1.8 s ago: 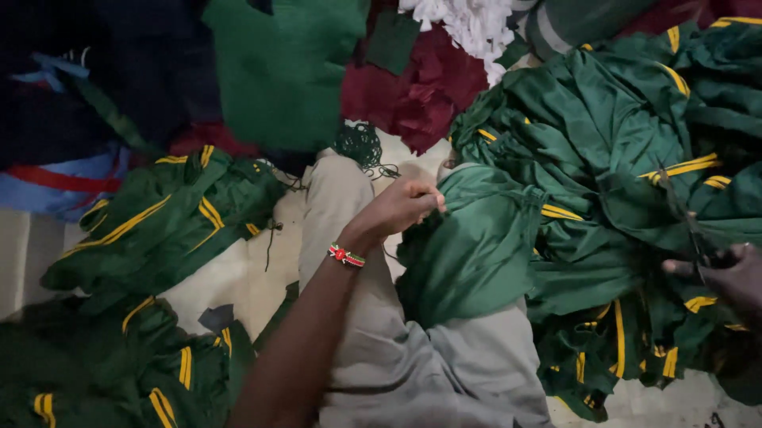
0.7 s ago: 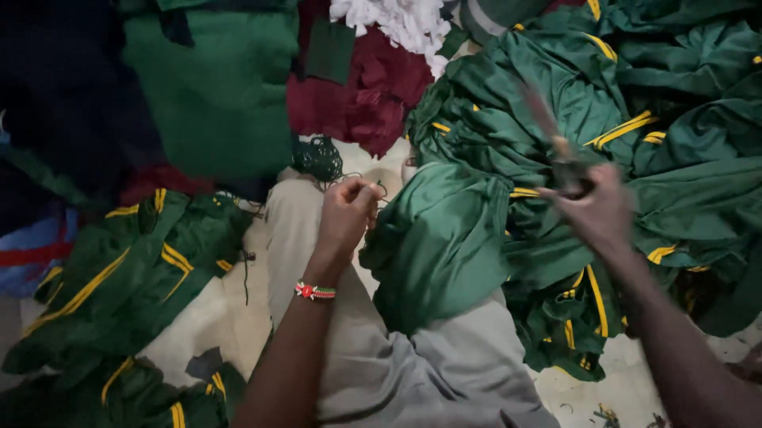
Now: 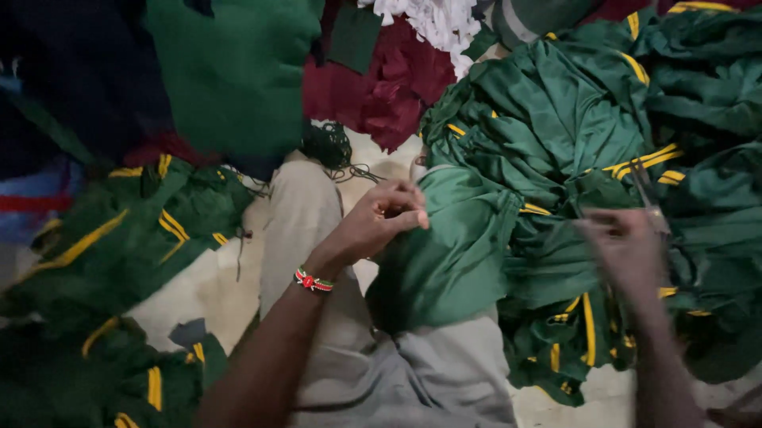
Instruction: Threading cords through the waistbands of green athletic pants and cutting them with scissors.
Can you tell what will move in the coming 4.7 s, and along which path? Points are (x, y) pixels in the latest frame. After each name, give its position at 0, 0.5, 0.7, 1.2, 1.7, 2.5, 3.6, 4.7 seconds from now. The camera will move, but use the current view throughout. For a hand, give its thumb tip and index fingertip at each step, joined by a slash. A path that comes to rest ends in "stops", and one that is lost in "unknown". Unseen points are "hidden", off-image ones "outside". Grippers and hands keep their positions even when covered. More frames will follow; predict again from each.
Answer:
green pants with yellow stripes: (450, 252) (421, 251) (436, 234) (176, 136) (117, 189) (35, 263) stops
long metal threading needle: hidden (434, 302) (405, 343) (426, 309) (419, 295) hidden (393, 200) (390, 212)
dark green cord: (330, 152) (294, 176) (294, 176) (294, 176) (294, 176) (280, 180) stops
left hand: (426, 217)/(425, 225) (497, 206)/(480, 186) (472, 201)/(471, 190) (111, 200)/(108, 181) unknown
right hand: (576, 224)/(583, 214) (433, 244)/(451, 261) (397, 285)/(417, 299) (414, 259)/(435, 270) (409, 247)/(426, 258) (392, 192)/(400, 208) (394, 199)/(400, 189) (393, 205)/(391, 205)

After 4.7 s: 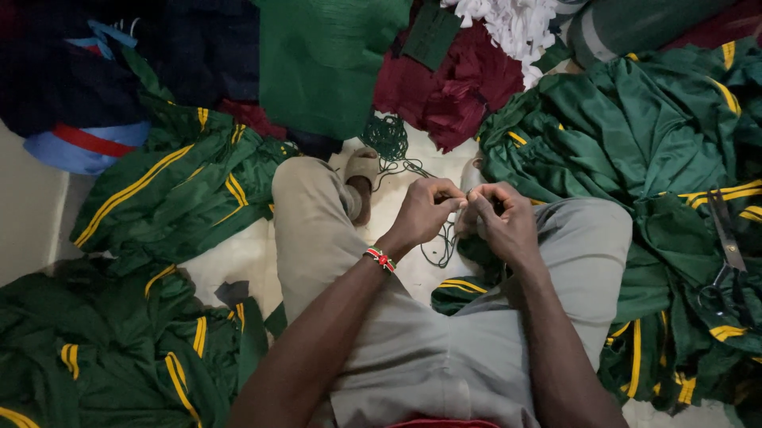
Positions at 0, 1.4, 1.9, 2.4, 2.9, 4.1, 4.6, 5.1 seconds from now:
dark green cord: (388, 145) (387, 146) (387, 145) (387, 146) (404, 140) (488, 90) (501, 67) (489, 73)
left hand: (462, 200)/(468, 199) (464, 202)/(471, 201) (465, 204)/(460, 191) (452, 210)/(456, 204) (479, 208)/(480, 202) (561, 214)/(559, 215) (534, 184)/(526, 192) (520, 172)/(520, 178)
right hand: (475, 192)/(472, 192) (474, 193)/(476, 191) (468, 195)/(467, 195) (538, 174)/(538, 172) (481, 200)/(484, 218) (619, 176)/(605, 194) unknown

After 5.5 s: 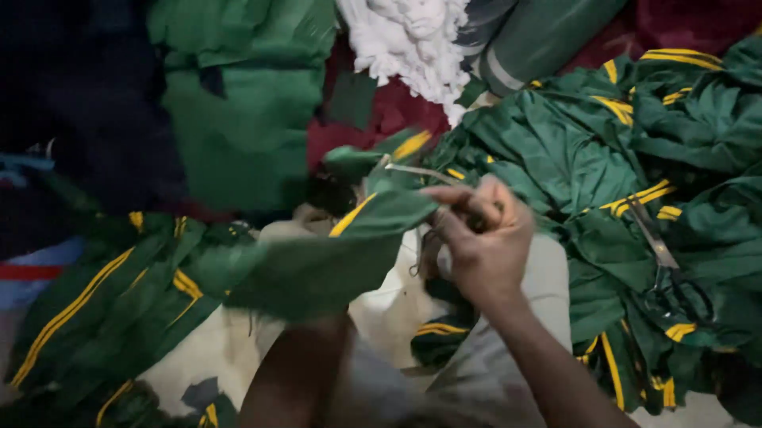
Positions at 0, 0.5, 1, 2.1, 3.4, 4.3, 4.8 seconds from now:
green pants with yellow stripes: (333, 244) (308, 224) (350, 236) (406, 296) (386, 309) (413, 301) (415, 294)
long metal threading needle: (419, 172) (490, 239) (435, 217) (421, 204) (409, 263) hidden hidden
left hand: (378, 218)/(373, 206) (293, 257)/(287, 243) (299, 242)/(296, 226) (385, 281)/(402, 259) (389, 284)/(399, 249) (401, 269)/(398, 256) (388, 266)/(405, 252)
right hand: (442, 207)/(480, 221) (464, 258)/(492, 271) (416, 264)/(444, 254) (436, 227)/(452, 241) (432, 246)/(461, 278) (420, 261)/(418, 254) (438, 244)/(445, 246)

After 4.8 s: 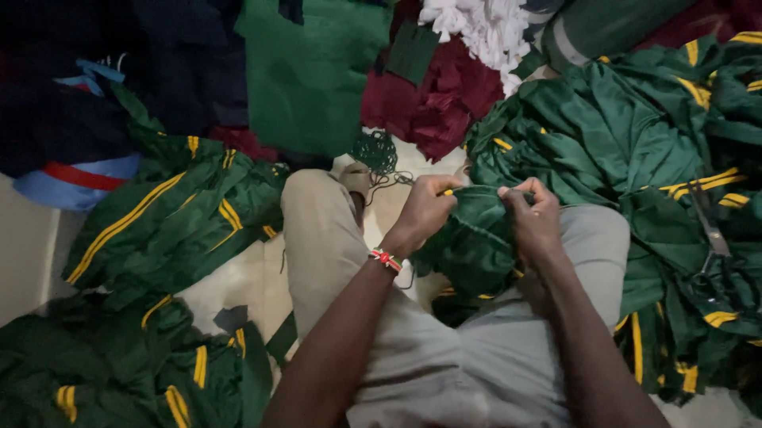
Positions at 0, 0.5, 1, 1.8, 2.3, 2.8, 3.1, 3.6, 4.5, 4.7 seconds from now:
green pants with yellow stripes: (470, 235) (477, 240) (468, 228) (471, 229) (468, 249) (465, 227) (461, 232) (459, 240) (456, 252) (468, 234)
left hand: (450, 204)/(468, 193) (492, 193)/(477, 208) (467, 176)/(468, 187) (448, 206)/(462, 196) (482, 211)/(481, 212) (445, 180)/(425, 202) (461, 187)/(462, 199) (460, 208)/(462, 190) (484, 209)/(473, 216) (481, 207)/(456, 220)
right hand: (501, 190)/(507, 194) (518, 166)/(483, 190) (498, 195)/(505, 169) (513, 194)/(517, 198) (490, 190)/(486, 204) (503, 198)/(503, 200) (469, 198)/(475, 178) (460, 207)/(467, 188) (485, 191)/(474, 194) (506, 194)/(491, 198)

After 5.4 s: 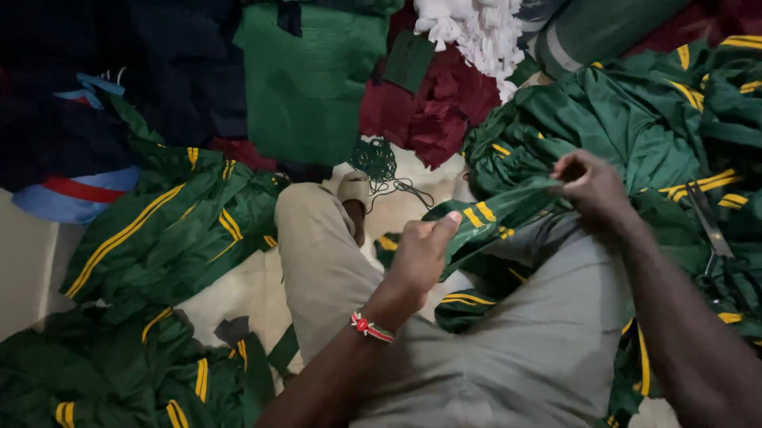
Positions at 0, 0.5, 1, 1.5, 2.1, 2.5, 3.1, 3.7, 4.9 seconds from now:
green pants with yellow stripes: (482, 228) (467, 233) (463, 237) (468, 248) (466, 249) (469, 251) (468, 244) (478, 228) (465, 231)
left hand: (456, 210)/(441, 247) (470, 201)/(464, 205) (420, 212)/(439, 203) (459, 214)/(457, 207) (442, 224)/(452, 211) (458, 230)/(461, 224) (465, 212)/(447, 231) (480, 206)/(444, 239) (426, 212)/(442, 200)
right hand: (545, 190)/(550, 163) (468, 200)/(486, 177) (499, 203)/(501, 203) (473, 214)/(478, 200) (472, 212)/(477, 206) (492, 210)/(498, 216) (512, 184)/(478, 215) (520, 196)/(522, 195) (497, 189)/(501, 193)

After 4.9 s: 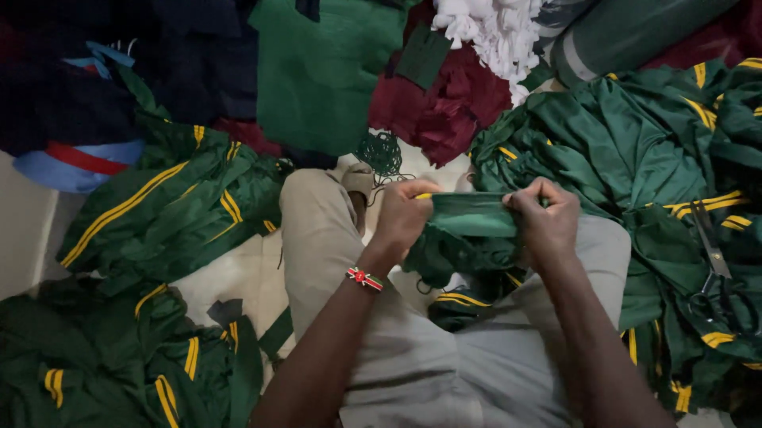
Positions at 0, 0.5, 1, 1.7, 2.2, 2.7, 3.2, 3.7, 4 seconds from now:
green pants with yellow stripes: (470, 232) (465, 262) (468, 258) (461, 242) (472, 223) (467, 232) (490, 233) (466, 232) (465, 215)
left hand: (433, 209)/(450, 198) (465, 225)/(470, 213) (474, 236)/(475, 231) (463, 202)/(440, 202) (472, 179)/(451, 180) (454, 225)/(450, 214) (453, 210)/(433, 247) (451, 201)/(438, 191) (408, 195)/(434, 176)
right hand: (505, 193)/(509, 197) (467, 217)/(471, 204) (490, 206)/(495, 212) (482, 189)/(468, 208) (527, 179)/(537, 192) (502, 197)/(520, 197) (550, 201)/(563, 184) (484, 191)/(513, 192) (517, 184)/(532, 181)

